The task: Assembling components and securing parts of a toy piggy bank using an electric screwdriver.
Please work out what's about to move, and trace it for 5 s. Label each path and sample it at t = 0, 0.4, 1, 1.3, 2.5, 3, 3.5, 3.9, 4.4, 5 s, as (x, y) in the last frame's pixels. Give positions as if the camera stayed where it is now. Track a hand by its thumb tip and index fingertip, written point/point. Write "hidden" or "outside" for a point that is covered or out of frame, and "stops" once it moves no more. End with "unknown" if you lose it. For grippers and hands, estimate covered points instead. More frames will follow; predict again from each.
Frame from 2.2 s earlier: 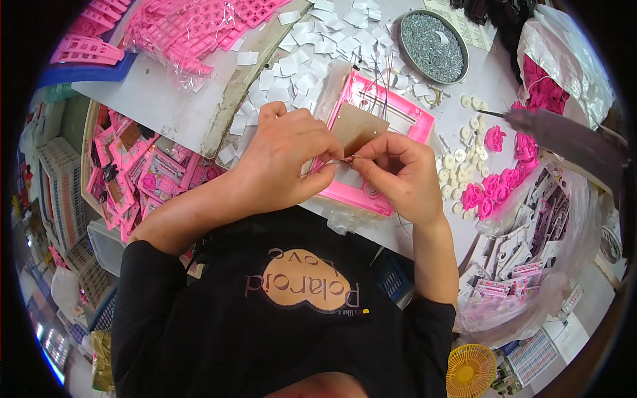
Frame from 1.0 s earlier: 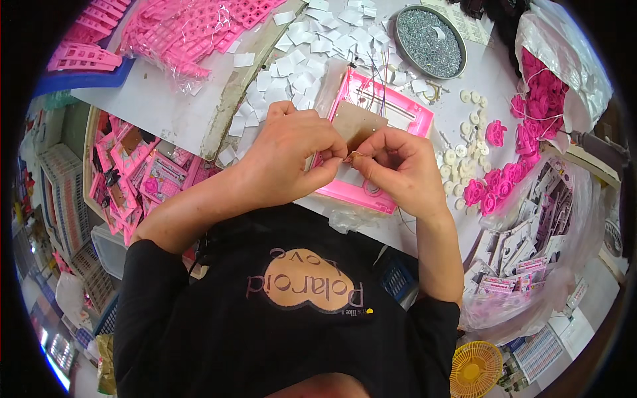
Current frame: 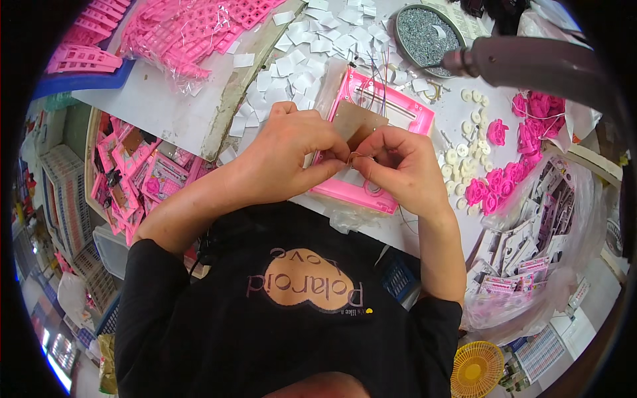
left hand: (329, 165)/(337, 160) (333, 156)/(339, 157) (336, 165)/(337, 158) (336, 161)/(341, 158) (333, 163)/(343, 150) (293, 186)/(307, 163) (326, 168)/(339, 157) (323, 180)/(345, 165) (329, 212)/(356, 190) (342, 214)/(374, 202)
right hand: (360, 164)/(360, 159) (355, 164)/(358, 160) (364, 160)/(368, 143) (357, 168)/(362, 158) (346, 190)/(341, 174) (339, 196)/(337, 162) (359, 204)/(365, 181) (392, 184)/(396, 176) (387, 207)/(394, 203) (380, 209)/(388, 200)

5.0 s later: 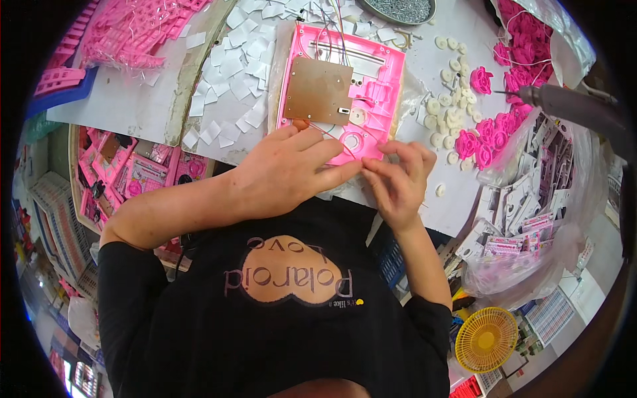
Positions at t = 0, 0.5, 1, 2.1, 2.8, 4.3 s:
left hand: (319, 181)/(352, 163) (322, 183)/(360, 164) (332, 42)/(325, 33) (338, 48)/(336, 47) (332, 89)/(341, 83) (351, 62)/(350, 55)
right hand: (362, 172)/(368, 160) (380, 121)/(376, 98) (357, 56)/(359, 59) (359, 91)/(362, 80) (363, 114)/(367, 108) (370, 115)/(357, 81)

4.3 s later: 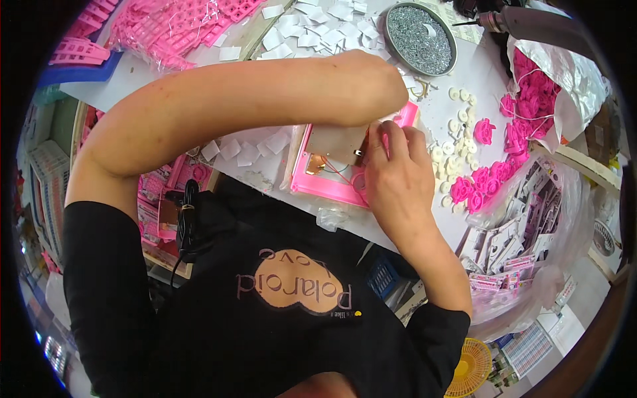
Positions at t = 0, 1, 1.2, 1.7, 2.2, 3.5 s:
black plastic motor mechanism: hidden hidden hidden hidden (509, 76) (363, 114)
black plastic motor mechanism: hidden hidden hidden hidden (473, 62) (468, 149)
left hand: (371, 105)/(370, 97) (356, 107)/(357, 96) (356, 107)/(358, 98) (344, 123)/(351, 116) (336, 114)/(341, 107) (332, 111)/(334, 103)
right hand: (379, 157)/(374, 125) (379, 113)/(377, 102) (377, 135)/(381, 101) (456, 33)/(464, 25) (509, 93)/(519, 96) (372, 182)/(397, 121)

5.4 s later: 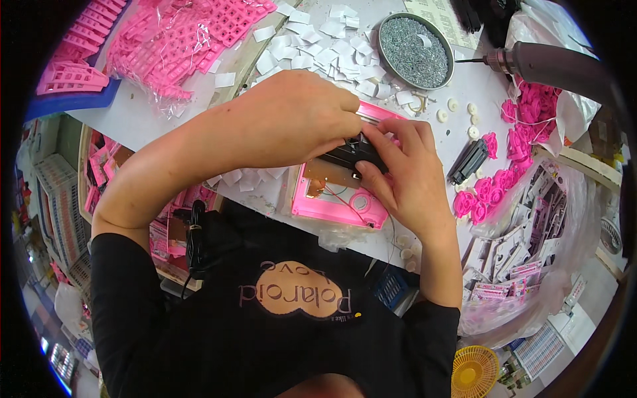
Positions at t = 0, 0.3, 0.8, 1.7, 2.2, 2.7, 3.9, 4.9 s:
gray electric screwdriver: (562, 70) (562, 70) (562, 70) (562, 70) (562, 70) (574, 170) (521, 291) (493, 210)
left hand: (333, 142)/(333, 132) (336, 140)/(334, 130) (332, 139)/(334, 130) (348, 140)/(338, 134) (342, 145)/(334, 135) (416, 64)/(414, 60) (345, 190)/(354, 186) (338, 177)/(340, 143)
right hand: (364, 166)/(369, 129) (368, 167)/(365, 138) (368, 162)/(375, 139) (366, 185)/(362, 152) (386, 186)/(381, 147) (575, 147)/(581, 127) (481, 314)/(516, 252) (406, 176)/(428, 131)

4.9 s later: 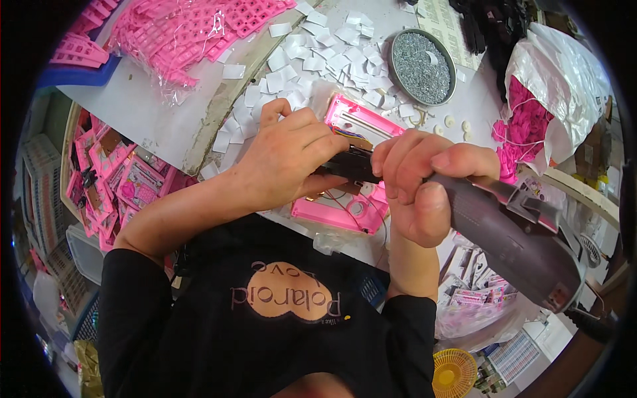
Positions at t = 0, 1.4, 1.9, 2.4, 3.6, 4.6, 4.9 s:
black plastic motor mechanism: (350, 165) (355, 166) (357, 166) (355, 173) (345, 178) (368, 126) (366, 127)
gray electric screwdriver: (488, 224) (583, 168) stops
left hand: (338, 182)/(344, 149) (327, 182)/(341, 143) (332, 182)/(343, 141) (349, 153)/(348, 145) (350, 152)/(344, 145) (337, 163)/(355, 130) (410, 62)/(410, 57)
right hand: (428, 193)/(447, 154) (375, 188)/(386, 168) (372, 186)/(389, 167) (368, 189)/(383, 172) (367, 196)/(375, 177) (388, 155)/(396, 129) (582, 180)/(600, 205)

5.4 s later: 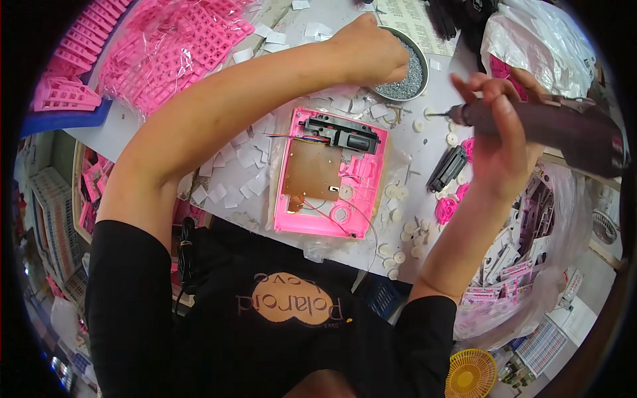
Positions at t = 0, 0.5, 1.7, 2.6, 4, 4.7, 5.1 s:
pink plastic toy panel with circuit board: (330, 174) (330, 174) (190, 174) (139, 224) hidden hidden hidden
black plastic motor mechanism: (340, 134) (340, 134) (139, 113) (126, 209) hidden hidden hidden
gray electric screwdriver: (542, 127) (523, 204) (559, 119) stops
left hand: (380, 72)/(373, 72) (345, 160)/(348, 159) (140, 141)/(132, 109) (126, 220)/(118, 206) (314, 95)/(311, 80) (313, 206)/(314, 201) (316, 220)/(325, 206)
right hand: (503, 92)/(512, 58) (496, 199)/(506, 109) (374, 255)/(402, 222) (296, 231)/(295, 222) (503, 130)/(505, 128) (352, 189)/(352, 178) (346, 173)/(359, 177)

